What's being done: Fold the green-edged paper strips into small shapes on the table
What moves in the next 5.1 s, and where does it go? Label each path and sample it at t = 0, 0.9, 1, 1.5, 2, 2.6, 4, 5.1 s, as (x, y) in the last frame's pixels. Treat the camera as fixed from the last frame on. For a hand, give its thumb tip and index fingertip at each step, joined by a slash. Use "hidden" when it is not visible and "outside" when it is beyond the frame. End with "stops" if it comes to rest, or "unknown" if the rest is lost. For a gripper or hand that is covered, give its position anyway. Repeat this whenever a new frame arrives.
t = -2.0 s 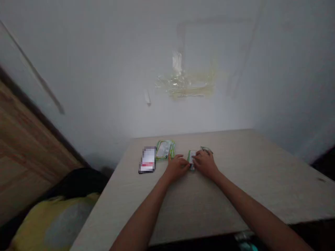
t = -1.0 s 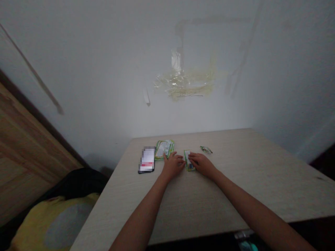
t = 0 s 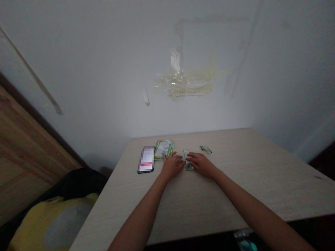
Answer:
right hand: (191, 163)/(186, 160) (190, 164)/(185, 160) (191, 164)/(185, 159) (190, 164)/(185, 159) (190, 163)/(185, 158) (190, 164)/(186, 156) (194, 160)/(190, 159) (194, 156)/(190, 152)

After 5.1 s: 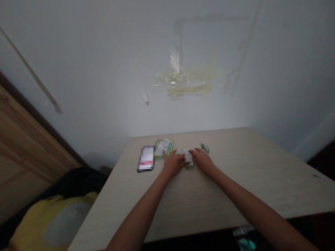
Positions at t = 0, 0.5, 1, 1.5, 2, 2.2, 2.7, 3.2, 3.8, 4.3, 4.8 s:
right hand: (194, 155)/(190, 151) (192, 152)/(189, 149) (192, 152)/(189, 148) (192, 153)/(190, 152) (194, 157)/(191, 156) (194, 159)/(192, 158) (197, 165)/(195, 164) (198, 166)/(197, 167) (198, 168)/(197, 169) (198, 165)/(196, 166) (196, 165)/(193, 165)

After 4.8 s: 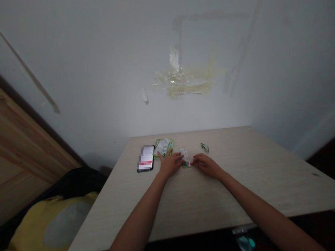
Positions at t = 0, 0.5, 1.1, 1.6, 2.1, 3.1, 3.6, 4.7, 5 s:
right hand: (196, 164)/(193, 165) (196, 164)/(192, 163) (194, 161)/(188, 155) (190, 159)/(187, 154) (192, 158)/(188, 156) (192, 162)/(188, 157) (190, 164)/(186, 159) (191, 156)/(191, 156) (190, 155)/(192, 157)

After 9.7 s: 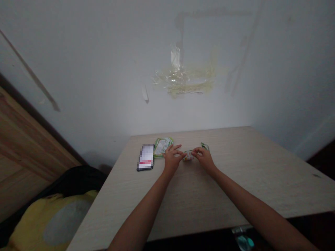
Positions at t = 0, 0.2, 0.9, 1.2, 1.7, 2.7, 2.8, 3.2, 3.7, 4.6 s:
green-edged printed paper strip: (188, 155) (188, 154) (189, 156) (189, 156) (190, 154) (192, 168) (193, 169) stops
left hand: (185, 154)/(184, 155) (185, 155)/(184, 156) (186, 155)/(185, 156) (186, 155)/(185, 156) (187, 156)/(186, 152) (188, 163)/(186, 157) (189, 164)/(189, 159) (189, 163)/(190, 161) (190, 163)/(192, 160) (192, 164)/(194, 159)
right hand: (192, 152)/(193, 154) (192, 152)/(193, 152) (193, 153)/(195, 154) (194, 152)/(194, 153) (196, 150)/(197, 151) (194, 155)/(194, 155) (194, 155)/(194, 156) (195, 155)/(194, 154) (197, 157)/(194, 157) (197, 159)/(195, 158)

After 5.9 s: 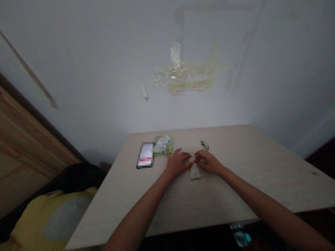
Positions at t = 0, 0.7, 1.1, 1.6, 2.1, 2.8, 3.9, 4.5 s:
green-edged printed paper strip: (194, 167) (194, 166) (194, 166) (193, 164) (190, 162) (189, 163) (190, 160) (188, 160)
left hand: (192, 163)/(192, 157) (192, 163)/(192, 157) (192, 163)/(192, 157) (191, 160)/(191, 155) (188, 157)/(190, 152) (188, 157)/(190, 152) (192, 166)/(192, 154) (193, 168)/(191, 152)
right hand: (198, 162)/(197, 161) (199, 167)/(200, 167) (197, 165)/(198, 164) (198, 165)/(198, 165) (198, 166)/(198, 167) (197, 173)/(198, 171) (196, 166)/(196, 163) (194, 160)/(195, 160)

